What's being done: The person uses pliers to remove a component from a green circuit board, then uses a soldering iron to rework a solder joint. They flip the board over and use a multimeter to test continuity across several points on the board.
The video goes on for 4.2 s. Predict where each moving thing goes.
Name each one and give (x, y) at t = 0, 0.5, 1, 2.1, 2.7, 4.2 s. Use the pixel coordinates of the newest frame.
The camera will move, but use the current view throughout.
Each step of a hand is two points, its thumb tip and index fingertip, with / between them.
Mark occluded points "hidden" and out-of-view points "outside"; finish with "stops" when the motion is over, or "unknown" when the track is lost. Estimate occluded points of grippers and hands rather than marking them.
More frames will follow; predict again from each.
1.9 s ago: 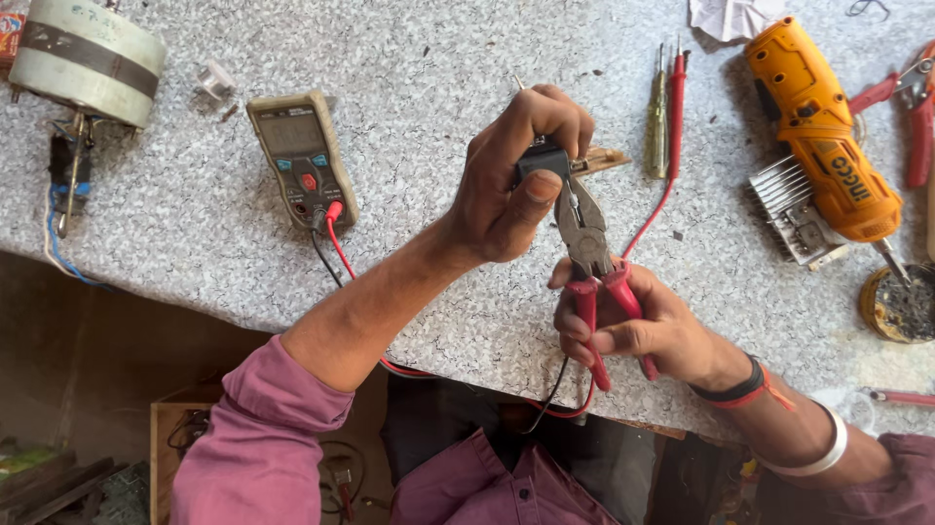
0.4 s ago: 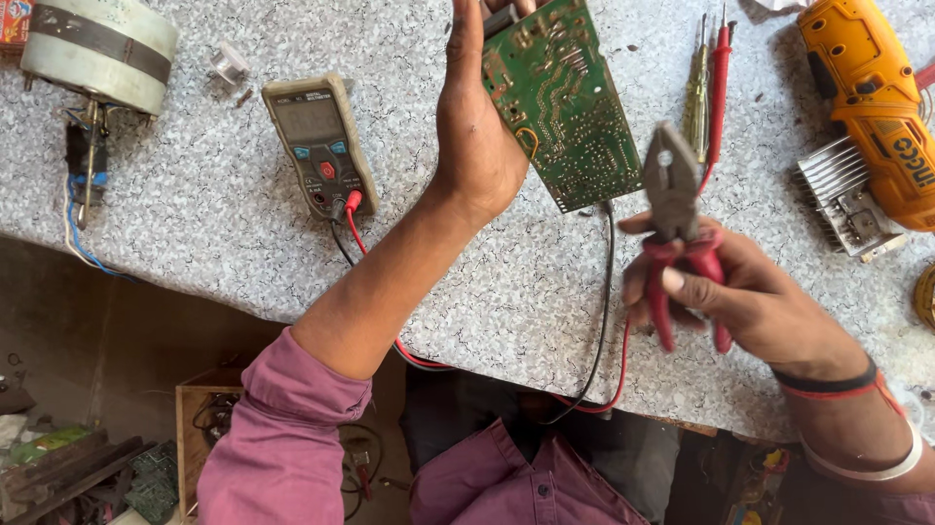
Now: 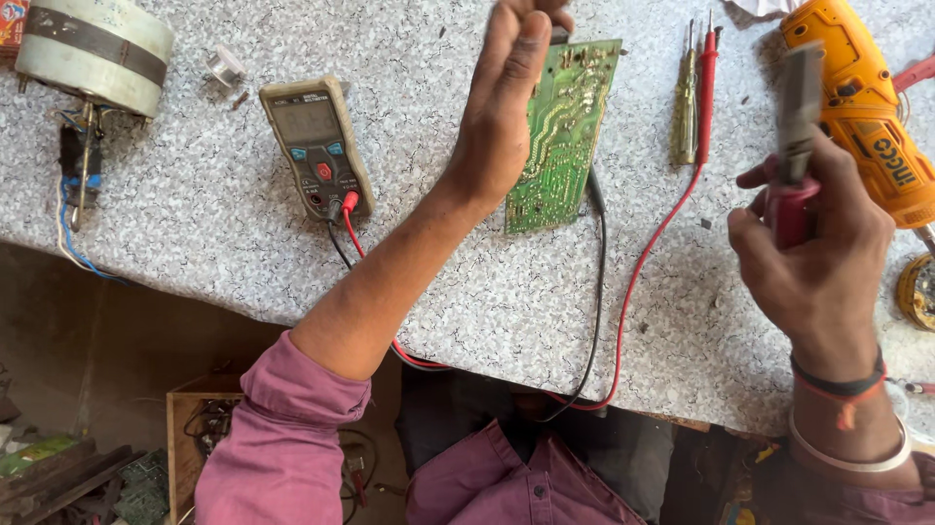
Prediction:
green circuit board: (562, 139) (583, 169) (652, 257) (657, 259) (678, 280) (664, 257)
red-handled combination pliers: (793, 175) (691, 206) hidden hidden hidden hidden
left hand: (528, 38)/(564, 30) (573, 92)/(597, 53) (648, 235)/(688, 161) (651, 236)/(692, 170) (671, 216)/(697, 165) (663, 239)/(694, 173)
right hand: (740, 207)/(788, 144) (667, 233)/(720, 164) (685, 240)/(697, 172) (689, 243)/(698, 190) (721, 222)/(699, 177) (693, 237)/(707, 191)

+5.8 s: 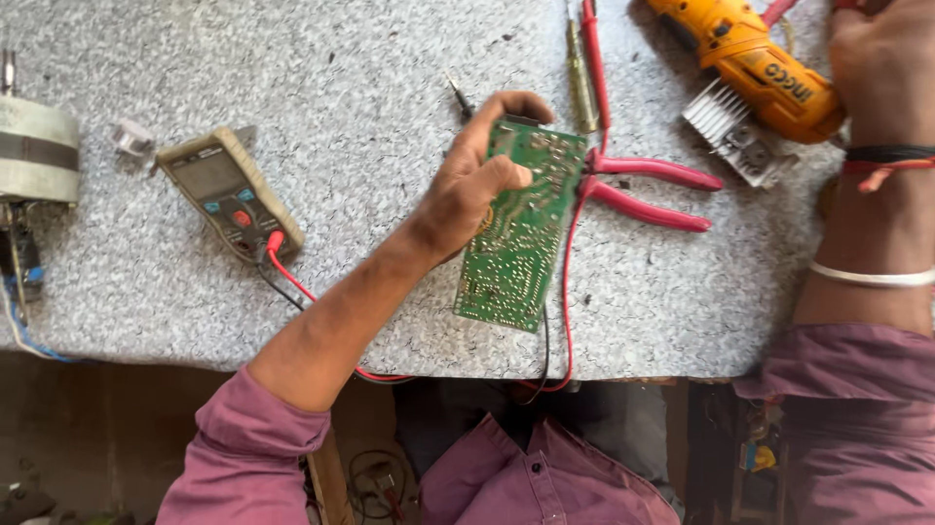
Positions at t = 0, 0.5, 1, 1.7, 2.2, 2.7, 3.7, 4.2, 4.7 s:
green circuit board: (522, 226) (506, 218) (498, 207) (502, 205) (499, 199) (503, 203) (506, 202) (491, 182) (485, 181)
small red-handled wire cutters: hidden hidden hidden (606, 170) (578, 145) (565, 161) (633, 133) (609, 122) (578, 147)
left hand: (520, 183)/(541, 120) (509, 155)/(548, 123) (487, 136)/(528, 115) (495, 158)/(527, 126) (487, 146)/(513, 110) (499, 142)/(514, 114) (491, 139)/(520, 109) (458, 104)/(490, 94) (449, 105)/(481, 90)

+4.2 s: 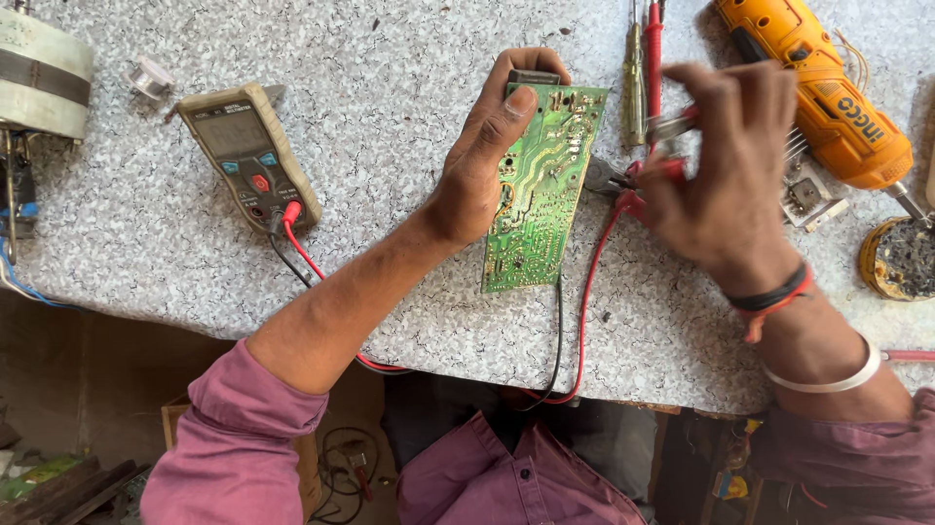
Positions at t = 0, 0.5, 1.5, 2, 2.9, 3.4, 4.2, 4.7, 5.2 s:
small red-handled wire cutters: (672, 139) (632, 160) (605, 176) (600, 175) (666, 142) (598, 176) (602, 180) (658, 150) (654, 129)
left hand: (526, 97)/(558, 91) (516, 97)/(549, 85) (517, 94)/(550, 87) (518, 103)/(553, 85) (521, 99)/(554, 91) (529, 113)/(552, 100) (534, 114)/(561, 104) (518, 98)/(553, 98) (521, 105)/(554, 102)
right hand: (667, 155)/(675, 77) (621, 173)/(638, 113) (616, 187)/(623, 140) (615, 180)/(621, 144) (671, 164)/(660, 131) (626, 188)/(607, 140) (628, 181)/(620, 157) (656, 154)/(654, 136) (666, 148)/(668, 122)

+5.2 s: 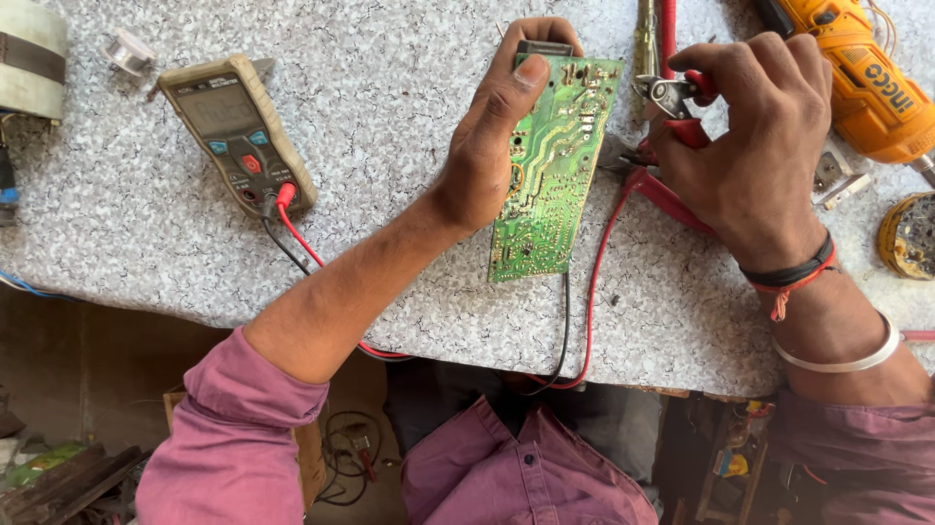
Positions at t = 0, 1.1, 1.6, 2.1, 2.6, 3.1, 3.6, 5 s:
green circuit board: (554, 169) (614, 175) (614, 181) (618, 188) (619, 190) (622, 197) (623, 197) (609, 198)
small red-handled wire cutters: (672, 99) (671, 73) stops
left hand: (533, 72)/(567, 69) (589, 141)/(626, 128) (585, 128)/(636, 117) (589, 142)/(641, 128) (606, 153)/(645, 142) (597, 143)/(649, 130) (598, 142)/(651, 120) (577, 120)/(641, 106)
right hand: (684, 120)/(688, 91) (664, 143)/(670, 116) (663, 150)/(667, 125) (668, 155)/(668, 130) (659, 151)/(671, 132) (684, 152)/(677, 134) (679, 152)/(676, 134) (683, 154)/(669, 144)

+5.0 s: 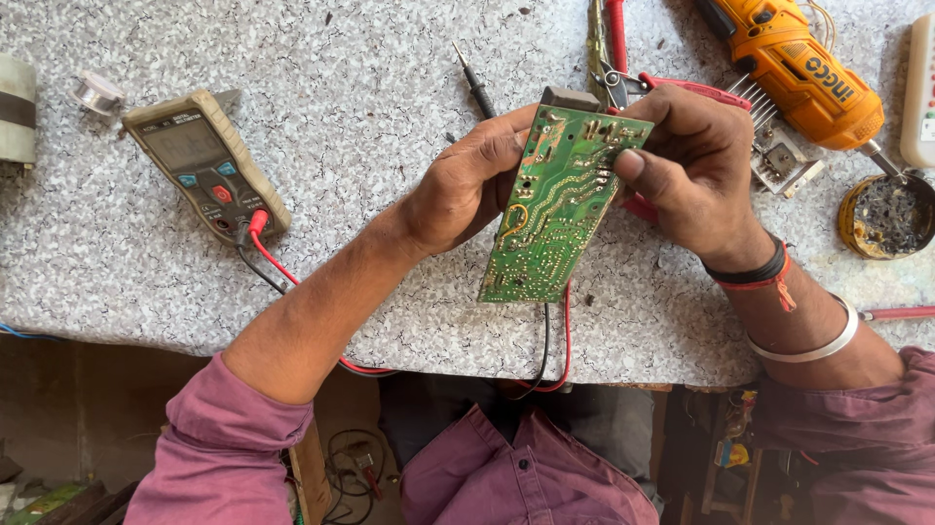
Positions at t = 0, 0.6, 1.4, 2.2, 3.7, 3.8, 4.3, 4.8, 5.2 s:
green circuit board: (562, 204) (554, 196) (542, 175) (474, 121) (507, 127) (507, 127) (506, 131) (504, 146) (508, 155)
left hand: (521, 133)/(587, 114) (482, 89)/(575, 103) (472, 96)/(531, 75) (345, 57)/(411, 9) (440, 67)/(468, 21) (439, 66)/(463, 17) (435, 68)/(470, 24) (443, 66)/(506, 54) (449, 68)/(516, 74)
right hand: (625, 158)/(615, 148) (629, 135)/(607, 126) (601, 141)/(585, 131) (565, 204)/(561, 159) (536, 213)/(532, 186) (539, 205)/(534, 188) (532, 219)/(525, 196) (516, 233)/(509, 214) (510, 241)/(508, 222)

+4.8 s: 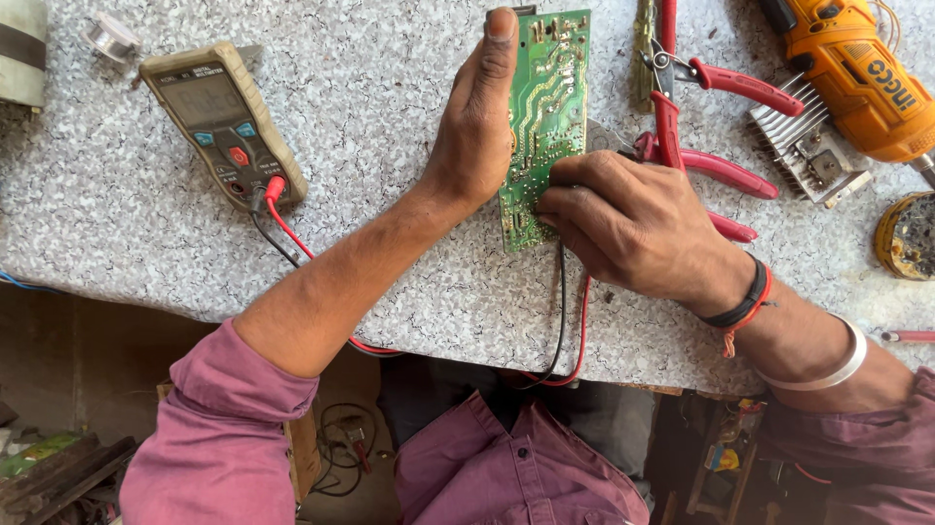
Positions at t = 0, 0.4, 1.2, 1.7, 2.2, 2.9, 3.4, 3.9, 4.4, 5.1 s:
green circuit board: (545, 128) (549, 138) (568, 152) (544, 144) (671, 203) (636, 309) (701, 357) (711, 397) (712, 395) (702, 382)
small red-handled wire cutters: (666, 71) (666, 71) (679, 71) (691, 97) (689, 90) (667, 69) stops
left hand: (490, 35)/(554, 29) (498, 37)/(564, 51) (529, 53)/(589, 83) (484, 45)/(536, 38) (675, 180)/(638, 129) (628, 230)/(649, 211) (717, 297)/(717, 220) (745, 327)/(699, 334) (743, 331)/(712, 329) (723, 318)/(685, 327)
right hand: (549, 222)/(545, 202) (543, 231)/(544, 211) (711, 96)/(726, 81) (783, 105)/(798, 89) (846, 131)/(851, 110) outside outside outside outside outside

